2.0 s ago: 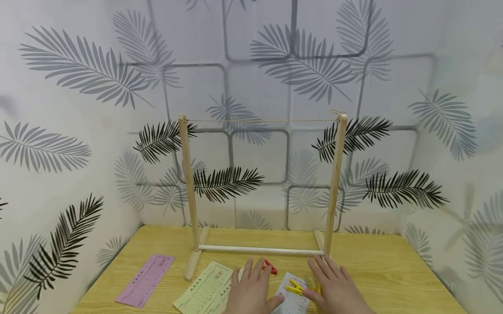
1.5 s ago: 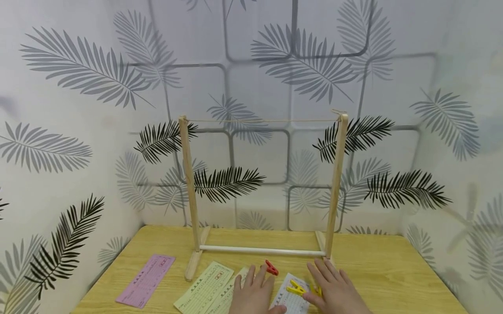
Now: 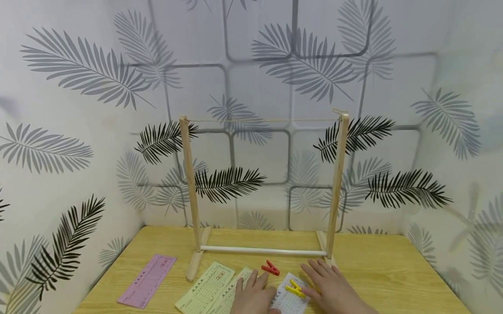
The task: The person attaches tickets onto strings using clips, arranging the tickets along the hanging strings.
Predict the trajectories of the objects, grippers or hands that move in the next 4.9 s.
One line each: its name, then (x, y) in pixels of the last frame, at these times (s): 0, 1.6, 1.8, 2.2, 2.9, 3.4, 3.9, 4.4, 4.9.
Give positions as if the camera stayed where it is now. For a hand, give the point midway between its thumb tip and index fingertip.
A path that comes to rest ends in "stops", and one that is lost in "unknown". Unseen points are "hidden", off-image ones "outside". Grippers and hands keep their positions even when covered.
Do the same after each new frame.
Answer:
right hand: (298, 268) (299, 271) (297, 272) (297, 274) (298, 276) (297, 279) (298, 279) (294, 272) (293, 275)

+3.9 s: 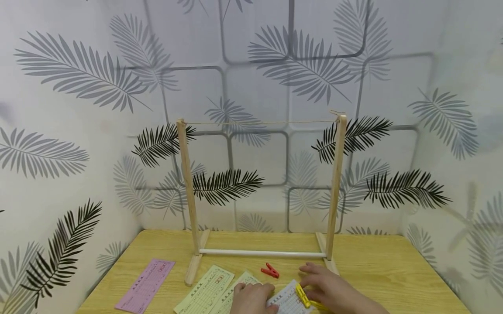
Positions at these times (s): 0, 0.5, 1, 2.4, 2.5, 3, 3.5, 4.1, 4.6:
white paper ticket: (288, 305) (287, 305) (286, 304) (288, 299) (289, 297) (285, 291) (281, 279) (280, 266) (281, 250)
yellow clothespin: (303, 296) (302, 294) (302, 295) (310, 285) (311, 281) (315, 268) (317, 257) (323, 239) (330, 214)
left hand: (275, 289) (275, 293) (274, 292) (273, 287) (274, 285) (270, 278) (267, 266) (267, 254) (267, 240)
right hand: (298, 281) (294, 274) (293, 277) (303, 265) (304, 262) (308, 254) (311, 244) (318, 226) (325, 203)

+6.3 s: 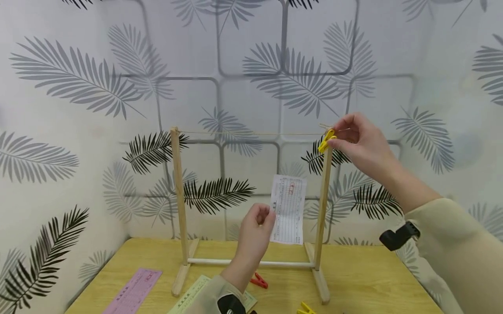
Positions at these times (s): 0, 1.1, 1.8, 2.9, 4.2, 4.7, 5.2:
white paper ticket: (288, 209) (297, 190) (300, 178) (304, 171) stops
yellow clothespin: (326, 141) (324, 121) (321, 121) (313, 125) (312, 132) stops
left hand: (274, 208) (283, 189) (286, 180) (289, 174) stops
right hand: (327, 138) (325, 117) (321, 118) (314, 120) (311, 126) stops

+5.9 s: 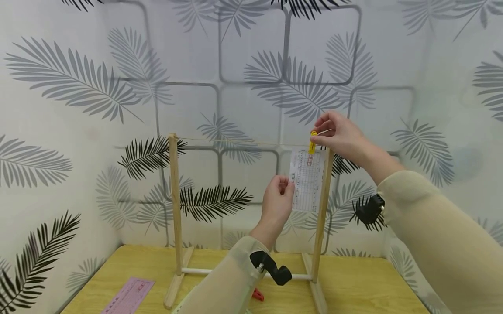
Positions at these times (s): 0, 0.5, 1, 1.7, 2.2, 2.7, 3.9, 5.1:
left hand: (291, 181) (288, 183) (283, 184) (261, 193) (245, 209) (236, 226) (227, 268) (224, 295)
right hand: (310, 135) (311, 135) (310, 139) (306, 158) (300, 185) (293, 214) (267, 265) (250, 280)

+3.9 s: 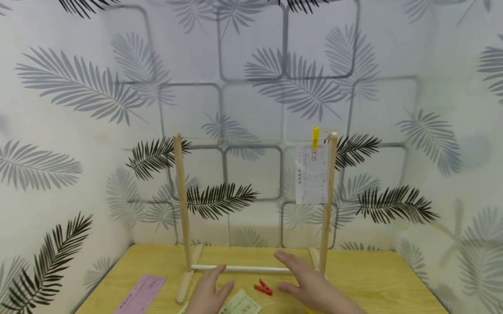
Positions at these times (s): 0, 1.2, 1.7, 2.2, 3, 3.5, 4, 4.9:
left hand: (234, 263) (233, 290) (233, 296) (233, 297) (231, 304) (231, 304) (231, 304) (229, 294)
right hand: (274, 259) (257, 275) (256, 278) (258, 277) (266, 276) (264, 277) (265, 278) (267, 280)

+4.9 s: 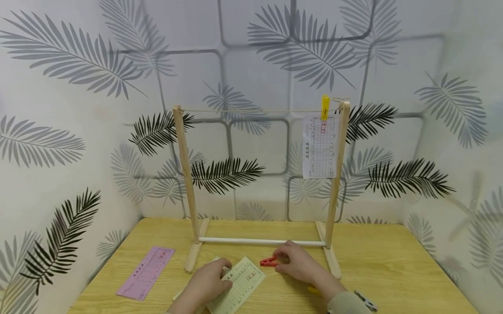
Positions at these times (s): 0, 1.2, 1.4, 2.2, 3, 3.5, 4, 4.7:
pale green paper ticket: (237, 286) (235, 280) (236, 279) (236, 272) (236, 263) (236, 260) (237, 257) (237, 255)
red clothespin: (270, 262) (272, 260) (272, 259) (274, 255) (275, 248) (277, 244) (279, 238) (283, 232)
left hand: (236, 266) (232, 261) (232, 260) (232, 253) (230, 246) (231, 244) stops
right hand: (273, 254) (274, 251) (275, 251) (276, 246) (277, 240) (278, 235) (278, 226) (282, 220)

